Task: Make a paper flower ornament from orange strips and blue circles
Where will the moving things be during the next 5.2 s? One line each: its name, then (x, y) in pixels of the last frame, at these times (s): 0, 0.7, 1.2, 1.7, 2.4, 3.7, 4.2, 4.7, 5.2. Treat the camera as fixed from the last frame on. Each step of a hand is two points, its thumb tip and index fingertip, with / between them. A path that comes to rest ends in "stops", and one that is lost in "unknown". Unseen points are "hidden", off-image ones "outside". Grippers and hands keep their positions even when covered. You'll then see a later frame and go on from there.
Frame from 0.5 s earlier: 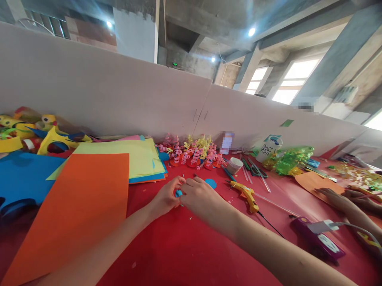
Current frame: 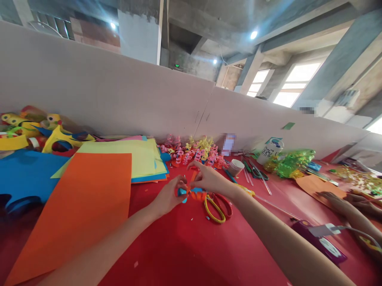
orange spiral paper ornament with blue base: (190, 191) (191, 202) (191, 196) (188, 182) (188, 182) (181, 175) stops
yellow hot glue gun: (247, 191) (247, 191) (247, 191) (247, 191) (247, 191) (248, 193) (251, 179) (207, 184) (202, 185)
left hand: (186, 196)/(187, 185) (179, 203)/(186, 200) (183, 200)/(185, 198) (186, 190)/(185, 188) (187, 191)/(186, 185) (181, 181)/(179, 177) stops
right hand: (192, 186)/(187, 173) (195, 190)/(189, 190) (189, 186)/(188, 185) (190, 186)/(189, 185) (191, 188)/(190, 188) (244, 195)/(255, 205) (244, 187)/(245, 190) (201, 192)/(201, 196) (197, 192)/(200, 195)

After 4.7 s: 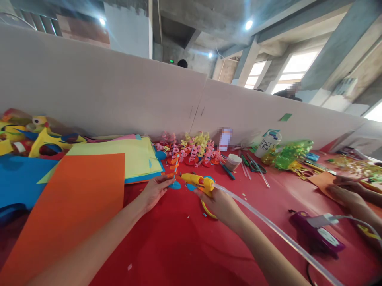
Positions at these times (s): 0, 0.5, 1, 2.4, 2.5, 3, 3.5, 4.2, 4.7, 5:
orange spiral paper ornament with blue base: (175, 174) (176, 174) (176, 174) (177, 175) (178, 175) (185, 182) (180, 190) (181, 193) (193, 203) (192, 204)
yellow hot glue gun: (200, 182) (195, 183) (195, 183) (246, 190) (240, 186) (248, 192) stops
left hand: (175, 180)/(173, 177) (176, 181)/(173, 178) (175, 181)/(172, 178) (176, 182)/(176, 179) (177, 182)/(177, 179) (183, 189)/(182, 184) (179, 198)/(180, 188) (180, 199)/(183, 195) (183, 203)/(184, 195) (187, 206)/(184, 191)
right hand: (195, 190)/(196, 193) (192, 190)/(195, 193) (191, 190)/(193, 188) (248, 188)/(253, 194) (239, 184)/(242, 187) (191, 197)/(188, 197) (182, 195)/(181, 196) (185, 193)/(177, 192) (188, 198)/(182, 197) (189, 193)/(185, 194)

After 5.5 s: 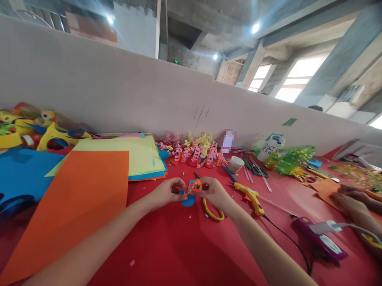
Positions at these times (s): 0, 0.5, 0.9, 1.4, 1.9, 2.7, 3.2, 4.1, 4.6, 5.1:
orange spiral paper ornament with blue base: (191, 191) (188, 182) (186, 182) (187, 183) (188, 182) (195, 179) (194, 180) (184, 174) (179, 170) (178, 170)
left hand: (189, 199)/(184, 190) (187, 195)/(186, 189) (186, 193)/(184, 189) (187, 194)/(185, 189) (187, 192)/(184, 186) (191, 193)/(190, 184) (191, 191)/(187, 186) (185, 184)/(182, 181) (180, 181)/(178, 177) (179, 181)/(176, 177)
right hand: (193, 192)/(191, 189) (188, 191)/(189, 191) (188, 191)/(188, 191) (188, 191)/(188, 190) (189, 190)/(186, 189) (192, 189)/(190, 188) (191, 189)/(189, 189) (238, 179)/(245, 180) unknown

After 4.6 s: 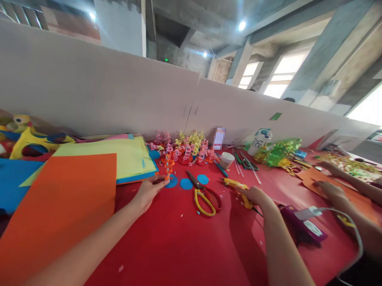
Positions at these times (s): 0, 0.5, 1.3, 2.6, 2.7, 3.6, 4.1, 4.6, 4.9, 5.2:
yellow hot glue gun: hidden hidden (193, 187) (191, 188) (191, 188) (206, 182) (231, 174) (228, 180) (226, 183) (233, 186)

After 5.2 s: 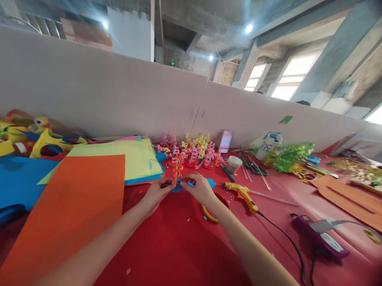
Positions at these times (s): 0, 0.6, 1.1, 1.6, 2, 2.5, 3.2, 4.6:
orange spiral paper ornament with blue base: (177, 174) (181, 176) (182, 177) (180, 176) (181, 175) (182, 175) (182, 176) (205, 163)
right hand: (183, 183)/(181, 181) (179, 186)/(179, 187) (179, 186)/(180, 188) (180, 186)/(181, 188) (181, 186)/(182, 188) (182, 186)/(182, 188) (182, 186)/(182, 188) (204, 170)/(204, 170)

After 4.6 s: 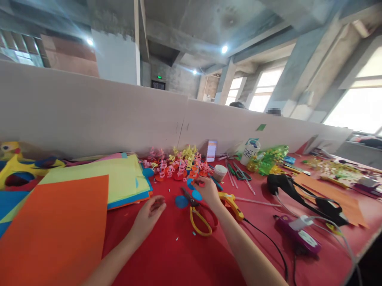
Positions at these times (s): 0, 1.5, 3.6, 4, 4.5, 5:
large orange paper sheet: (57, 228) (57, 228) outside (103, 277) outside outside
left hand: (166, 204)/(164, 200) (167, 207)/(167, 208) outside/(112, 254) outside (92, 257)/(99, 244) (79, 212)/(88, 193)
right hand: (193, 184)/(192, 184) (207, 181)/(206, 183) (230, 167)/(219, 175) (144, 267)/(140, 257) (146, 277)/(136, 254) (144, 277)/(134, 252)

